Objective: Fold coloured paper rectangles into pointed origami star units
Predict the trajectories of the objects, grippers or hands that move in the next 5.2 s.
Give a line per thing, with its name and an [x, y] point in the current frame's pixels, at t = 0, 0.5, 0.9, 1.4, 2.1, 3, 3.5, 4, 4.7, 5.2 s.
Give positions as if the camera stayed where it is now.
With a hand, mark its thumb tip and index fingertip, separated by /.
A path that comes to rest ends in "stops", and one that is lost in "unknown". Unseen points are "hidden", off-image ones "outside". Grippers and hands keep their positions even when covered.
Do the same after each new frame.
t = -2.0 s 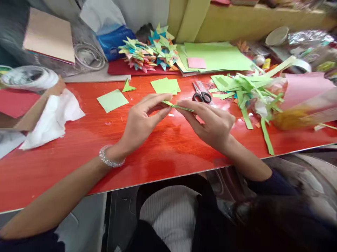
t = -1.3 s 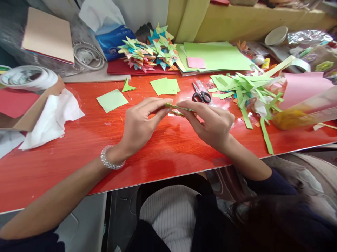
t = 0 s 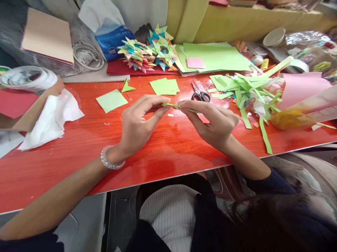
green origami star ring: [178, 107] [177, 107] [177, 107] [177, 107] [176, 108] [175, 108] [175, 107] [169, 106] stops
left hand: [167, 108]/[172, 103] [167, 109]/[174, 104] [168, 108]/[173, 103] [168, 108]/[173, 103] [170, 110]/[173, 102] [168, 112]/[174, 101] [170, 112]/[175, 101] [170, 112]/[175, 101] [172, 111]/[174, 102] [173, 112]/[176, 106]
right hand: [187, 111]/[178, 105] [188, 108]/[179, 104] [188, 110]/[179, 105] [189, 110]/[179, 105] [186, 111]/[178, 107] [185, 113]/[176, 108] [184, 114]/[177, 107] [182, 117]/[173, 109] [182, 116]/[173, 111] [181, 112]/[174, 107]

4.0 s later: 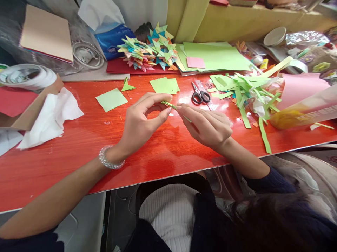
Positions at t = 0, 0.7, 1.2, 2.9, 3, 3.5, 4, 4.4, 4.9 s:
green origami star ring: [170, 105] [170, 106] [171, 106] [172, 130] [173, 130] [171, 130] [169, 127] stops
thin wooden toothpick: [186, 118] [189, 118] hidden hidden hidden [165, 112] [125, 77] [123, 87] [122, 97]
left hand: [171, 111]/[175, 101] [172, 110]/[174, 101] [174, 111]/[176, 105] [173, 113]/[171, 117] [173, 114]/[170, 119] [173, 115]/[168, 118] [169, 113]/[163, 118] stops
right hand: [183, 117]/[173, 109] [182, 115]/[173, 110] [181, 112]/[174, 106] [171, 110]/[173, 120] [171, 111]/[172, 120] [169, 109]/[173, 120] [123, 74]/[125, 77] [121, 75]/[124, 77] [114, 83]/[125, 90]

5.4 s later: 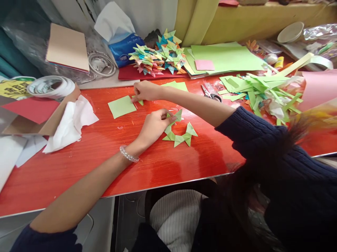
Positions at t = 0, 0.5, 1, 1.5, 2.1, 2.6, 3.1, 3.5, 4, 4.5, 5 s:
green origami star ring: [180, 130] [183, 121] [184, 120] [187, 118] [186, 118] [185, 118] [184, 115] [183, 112] [183, 112] [181, 112] [188, 116]
folded green pointed origami unit: [140, 101] [196, 94] [207, 91] [210, 92] [211, 96] [207, 101] [201, 109] [205, 107] [201, 109] [195, 110] [202, 109]
left hand: [179, 118]/[174, 120] [179, 114]/[175, 112] [177, 112]/[173, 112] [178, 113]/[178, 110] [179, 111]/[177, 110] [179, 111]/[177, 110] [178, 112]/[179, 110] [178, 113]/[180, 110] [180, 113]/[181, 111] [178, 114]/[181, 111] [180, 118]/[183, 113]
right hand: [132, 101]/[138, 96] [184, 93]/[181, 99] [193, 91]/[188, 91] [195, 89]/[195, 91] [189, 98]/[194, 97] [192, 101]/[188, 102] [193, 107]/[184, 105] [192, 111]/[186, 110] [191, 114]/[185, 113] [190, 114]/[185, 114] [200, 104]/[192, 107]

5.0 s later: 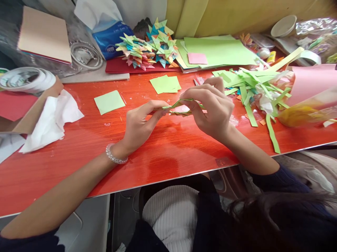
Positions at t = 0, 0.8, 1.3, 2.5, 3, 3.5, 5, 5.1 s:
green origami star ring: [175, 111] [174, 115] [173, 116] [173, 118] [174, 111] [173, 112] [169, 123] [167, 120]
left hand: [168, 113]/[171, 108] [166, 112]/[173, 108] [166, 109]/[172, 108] [166, 108]/[168, 109] [169, 112]/[170, 107] [170, 112]/[173, 110] [171, 106]/[171, 109] [169, 104]/[168, 109]
right hand: [187, 98]/[178, 101] [180, 103]/[175, 109] [179, 104]/[171, 108] [174, 98]/[185, 110] [180, 99]/[178, 98] [175, 98]/[177, 102] [167, 106]/[172, 111] [167, 105]/[171, 110]

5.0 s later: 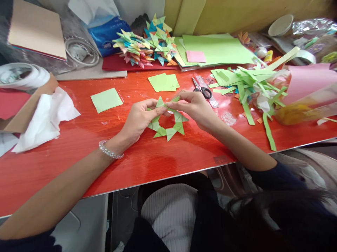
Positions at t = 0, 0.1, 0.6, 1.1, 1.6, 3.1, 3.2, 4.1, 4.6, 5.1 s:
green origami star ring: [168, 121] [166, 118] [166, 111] [165, 99] [164, 99] [170, 109] [170, 109] [170, 119] [168, 114] [170, 122]
left hand: [170, 104]/[169, 107] [168, 102]/[166, 107] [164, 100]/[160, 107] [155, 95]/[153, 96] [158, 98]/[157, 101] [160, 101]/[158, 100] [161, 101]/[160, 100] [167, 105]/[167, 109] [163, 101]/[162, 105] [167, 105]/[167, 109]
right hand: [166, 104]/[170, 109] [165, 103]/[170, 108] [165, 104]/[168, 99] [178, 88]/[174, 88] [179, 87]/[175, 85] [172, 97]/[169, 104] [173, 96]/[169, 103] [169, 105]/[171, 113] [168, 103]/[169, 105] [169, 105]/[172, 115]

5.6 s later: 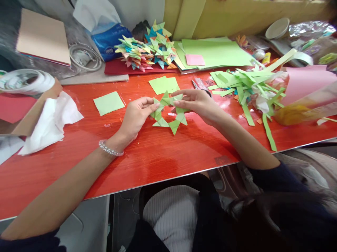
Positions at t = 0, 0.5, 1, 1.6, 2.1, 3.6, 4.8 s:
green origami star ring: [169, 113] [170, 121] [169, 113] [167, 115] [161, 107] [169, 104] [169, 105]
left hand: [162, 104]/[162, 105] [168, 107]/[166, 113] [164, 104]/[162, 105] [165, 105]/[165, 109] [151, 96]/[151, 97] [163, 102]/[161, 101] [165, 102]/[163, 102]
right hand: [172, 102]/[171, 102] [170, 107]/[173, 115] [172, 104]/[178, 112] [171, 105]/[174, 108] [172, 104]/[169, 107] [175, 101]/[170, 98] [176, 100]/[172, 99]

